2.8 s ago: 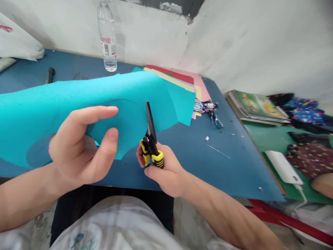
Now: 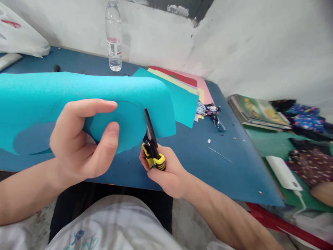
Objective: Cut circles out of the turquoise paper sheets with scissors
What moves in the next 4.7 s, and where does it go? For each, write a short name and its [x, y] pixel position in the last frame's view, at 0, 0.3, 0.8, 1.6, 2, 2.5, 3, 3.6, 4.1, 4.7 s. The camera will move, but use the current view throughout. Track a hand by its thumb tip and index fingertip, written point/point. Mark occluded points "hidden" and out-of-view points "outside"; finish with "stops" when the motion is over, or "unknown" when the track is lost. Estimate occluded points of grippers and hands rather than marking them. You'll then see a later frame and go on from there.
turquoise paper sheet with circular cutouts: [94, 90] [94, 90] [93, 91] [93, 89] [92, 90] [92, 88] [129, 90] [132, 86] [140, 90] [144, 93]
yellow and black scissors: [151, 146] [151, 147] [151, 147] [154, 146] [154, 147] [154, 148] [155, 145] [156, 144] [158, 144] [159, 144]
left hand: [110, 121]/[118, 100] [109, 122]/[116, 103] [107, 122]/[116, 100] [109, 120]/[121, 98] [110, 121]/[119, 96] [110, 118]/[119, 94] [127, 118]/[130, 101] [136, 123]/[136, 96] [129, 125]/[143, 103] [155, 150]/[159, 107]

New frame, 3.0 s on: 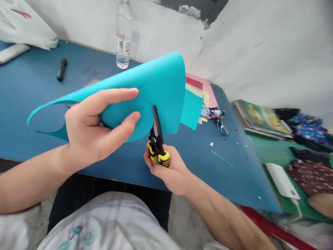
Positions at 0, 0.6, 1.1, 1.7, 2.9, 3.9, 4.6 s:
turquoise paper sheet with circular cutouts: [138, 83] [144, 77] [150, 83] [153, 87] [150, 85] [148, 84] [146, 85]
left hand: [134, 111]/[138, 94] [144, 116]/[147, 88] [135, 119]/[153, 95] [159, 146]/[168, 101] [154, 140]/[155, 96] [134, 120]/[155, 92] [142, 124]/[153, 91]

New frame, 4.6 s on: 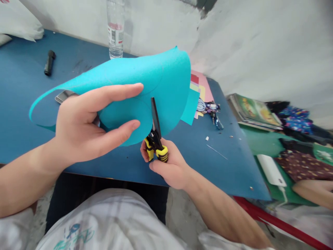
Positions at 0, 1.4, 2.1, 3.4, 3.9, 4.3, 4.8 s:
turquoise paper sheet with circular cutouts: [140, 78] [139, 80] [140, 82] [137, 85] stops
left hand: [137, 120]/[148, 84] [138, 119]/[141, 91] [137, 116]/[143, 92] [136, 122]/[137, 97] [134, 124]/[136, 98] [132, 124]/[136, 98] [126, 126]/[138, 100]
right hand: [149, 166]/[148, 157] [150, 167]/[148, 158] [152, 168]/[151, 162] stops

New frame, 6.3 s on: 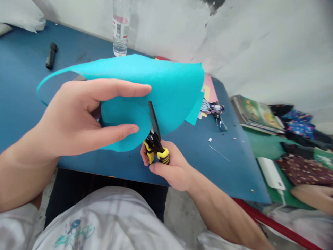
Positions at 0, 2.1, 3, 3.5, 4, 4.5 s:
turquoise paper sheet with circular cutouts: [146, 99] hidden [143, 105] [143, 104] [144, 107] [145, 107]

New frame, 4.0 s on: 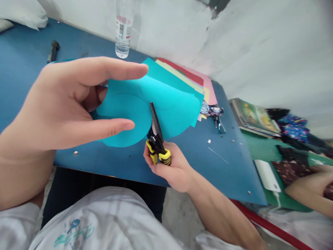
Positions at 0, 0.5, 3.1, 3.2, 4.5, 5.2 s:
left hand: [160, 129]/[154, 61] [154, 135]/[146, 73] [131, 129]/[150, 89] [135, 134]/[147, 100] [137, 124]/[150, 92] [208, 114]/outside

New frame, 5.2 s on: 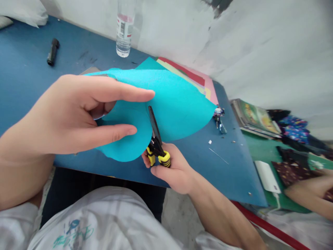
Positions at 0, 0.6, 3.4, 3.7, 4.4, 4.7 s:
turquoise paper sheet with circular cutouts: [153, 106] [154, 107] hidden [147, 104] [152, 118] [151, 100]
left hand: [215, 121]/outside [136, 135]/[150, 100] unknown
right hand: [150, 172]/[151, 168] [150, 171]/[151, 167] [154, 180]/[149, 167] [154, 181]/[146, 163] [154, 181]/[145, 163] [155, 182]/[148, 163]

